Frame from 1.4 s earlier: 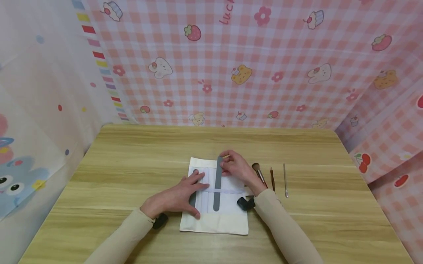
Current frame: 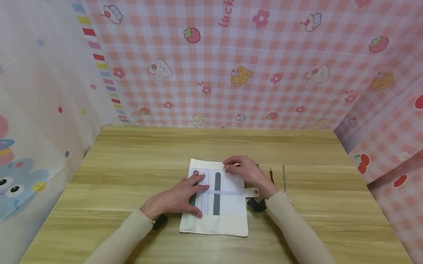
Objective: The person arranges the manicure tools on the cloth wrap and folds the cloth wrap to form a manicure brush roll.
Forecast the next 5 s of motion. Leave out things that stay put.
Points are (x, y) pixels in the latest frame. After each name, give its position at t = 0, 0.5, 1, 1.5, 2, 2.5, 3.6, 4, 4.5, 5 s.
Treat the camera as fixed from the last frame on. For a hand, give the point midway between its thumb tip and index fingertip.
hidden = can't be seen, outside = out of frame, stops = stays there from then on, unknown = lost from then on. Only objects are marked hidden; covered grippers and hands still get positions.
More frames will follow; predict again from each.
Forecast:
red-handled dust brush: (262, 181) (262, 181) (262, 181) (262, 181) (262, 181) (262, 181) (262, 182) (262, 175) (252, 171) (244, 169)
right hand: (223, 165) (239, 160) (257, 161) (274, 164) (280, 167) (281, 168) (253, 173) (254, 165) (247, 161) (241, 158)

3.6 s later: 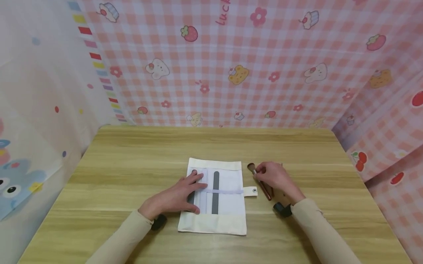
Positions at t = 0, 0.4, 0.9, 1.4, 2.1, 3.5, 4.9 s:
red-handled dust brush: (260, 181) (259, 173) (250, 169) (242, 167) (234, 168) (228, 173) (224, 183)
left hand: (203, 196) (208, 189) (219, 184) (221, 185) (220, 189) (219, 188) (212, 202)
right hand: (252, 172) (253, 164) (246, 160) (240, 157) (233, 158) (228, 160) (223, 167)

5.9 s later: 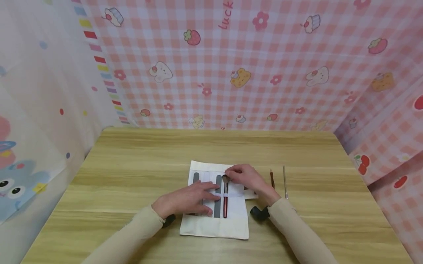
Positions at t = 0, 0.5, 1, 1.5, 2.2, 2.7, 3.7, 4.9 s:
thin red cuticle tool: (273, 182) (273, 182) (273, 182) (273, 182) (274, 183) (273, 178) (249, 170) (233, 178)
right hand: (224, 171) (243, 164) (271, 164) (271, 172) (267, 178) (264, 171) (246, 164) (232, 166)

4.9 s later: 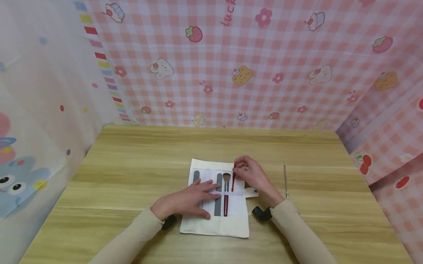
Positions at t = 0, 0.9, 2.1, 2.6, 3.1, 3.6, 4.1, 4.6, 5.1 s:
thin red cuticle tool: (234, 177) (234, 183) (233, 195) stops
silver metal cuticle pusher: (286, 182) (286, 182) (286, 182) (286, 182) (286, 182) (288, 183) (289, 182) (285, 175) (271, 170)
right hand: (232, 164) (233, 169) (232, 179) (242, 170) (278, 163) (280, 172) (280, 175) (273, 162) (264, 159)

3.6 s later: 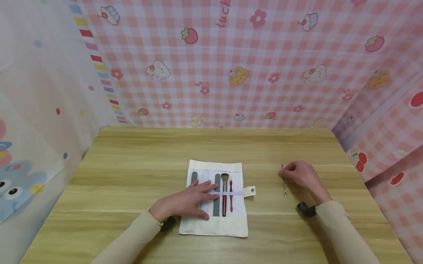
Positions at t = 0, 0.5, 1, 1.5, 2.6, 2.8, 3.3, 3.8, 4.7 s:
silver metal cuticle pusher: (284, 181) (284, 180) (279, 172) (265, 168) (242, 171) (241, 173) (240, 176) (239, 179) (239, 195)
right hand: (278, 171) (277, 174) (270, 161) (261, 158) (241, 160) (239, 161) (239, 162) (238, 164) (236, 176)

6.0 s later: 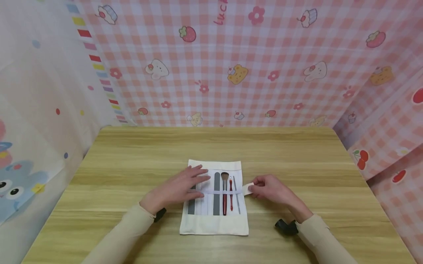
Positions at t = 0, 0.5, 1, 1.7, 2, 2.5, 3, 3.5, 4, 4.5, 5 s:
gray nail file: (217, 194) (219, 190) (219, 190) (217, 185) stops
red-handled dust brush: (225, 194) (227, 189) (227, 188) (223, 182) (220, 178) (219, 174) stops
thin red cuticle tool: (231, 194) (233, 188) (234, 188) (228, 179) (225, 174) (222, 170) (218, 170) stops
silver metal cuticle pusher: (237, 194) (238, 188) (238, 188) (233, 178) (229, 172) (224, 166) (219, 166) stops
white cloth wrap: (215, 197) (217, 194) (217, 194) (216, 190) stops
left hand: (206, 185) (195, 170) (191, 160) (183, 166) (179, 174) (179, 186) (180, 199) (180, 204) (181, 203) (184, 203) (199, 206)
right hand: (246, 187) (246, 178) (251, 203) (251, 195) (249, 182) (247, 169) (243, 161) (243, 165) (242, 173) (241, 178) (238, 200)

